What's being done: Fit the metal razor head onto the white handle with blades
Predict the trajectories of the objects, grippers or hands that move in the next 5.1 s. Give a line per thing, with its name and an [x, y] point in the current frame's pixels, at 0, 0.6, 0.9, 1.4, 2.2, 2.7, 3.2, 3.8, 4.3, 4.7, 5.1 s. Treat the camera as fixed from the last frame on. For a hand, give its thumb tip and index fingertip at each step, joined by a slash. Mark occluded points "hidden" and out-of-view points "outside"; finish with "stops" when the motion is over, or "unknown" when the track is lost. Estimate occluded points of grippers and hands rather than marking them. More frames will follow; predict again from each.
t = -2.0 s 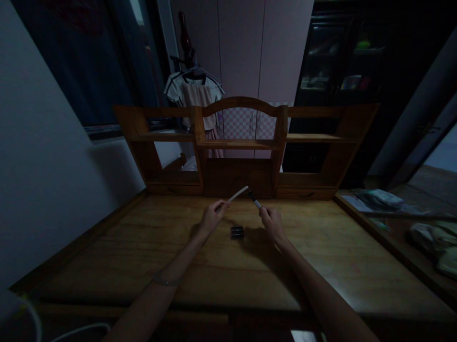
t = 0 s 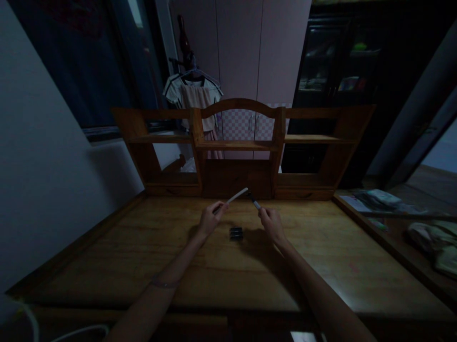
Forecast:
right hand: [261, 208]/[262, 220] [258, 211]/[256, 209] [261, 212]/[258, 210] [263, 214]/[258, 214] [261, 212]/[256, 215] [261, 213]/[257, 215] [262, 212]/[257, 215] [265, 209]/[260, 211] [260, 213]/[255, 215] stops

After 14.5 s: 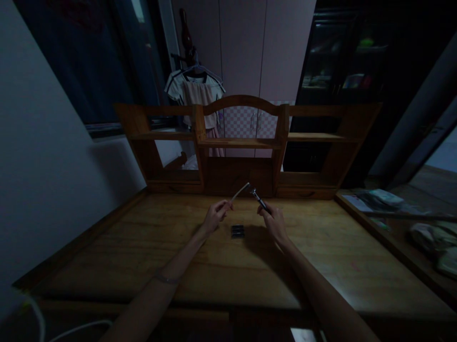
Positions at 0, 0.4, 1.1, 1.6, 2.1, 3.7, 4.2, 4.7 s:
white toothbrush with dark bristles: [233, 197] [237, 198] [235, 199] [234, 199] [236, 200] [201, 224] stops
left hand: [231, 204]/[233, 211] [232, 205]/[233, 211] [232, 205]/[233, 211] [231, 205]/[233, 211] [232, 205]/[234, 211] [227, 226]/[229, 225] [237, 229]/[240, 229] [238, 230]/[242, 229]

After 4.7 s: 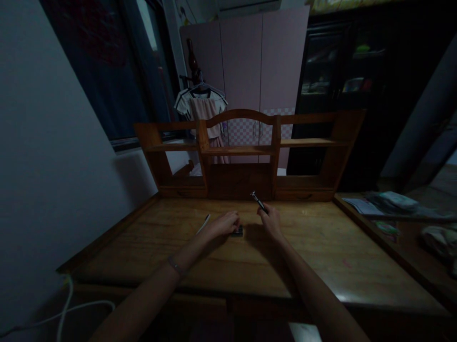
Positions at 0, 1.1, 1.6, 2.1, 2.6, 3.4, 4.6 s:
silver and black razor handle: [261, 204] [249, 203] [249, 206] [253, 206] [245, 216] stops
dark razor blade cartridge: [238, 231] [237, 208] [237, 210] [237, 212] [237, 217] stops
left hand: [235, 228]/[239, 228] [235, 209]/[236, 208] [235, 212]/[235, 211] [234, 212]/[234, 213] [234, 217]/[237, 212] stops
right hand: [262, 211]/[259, 213] [250, 205]/[247, 211] [250, 205]/[247, 211] [253, 203]/[257, 215] [244, 213]/[255, 224] [243, 214]/[255, 224] [242, 216]/[253, 225]

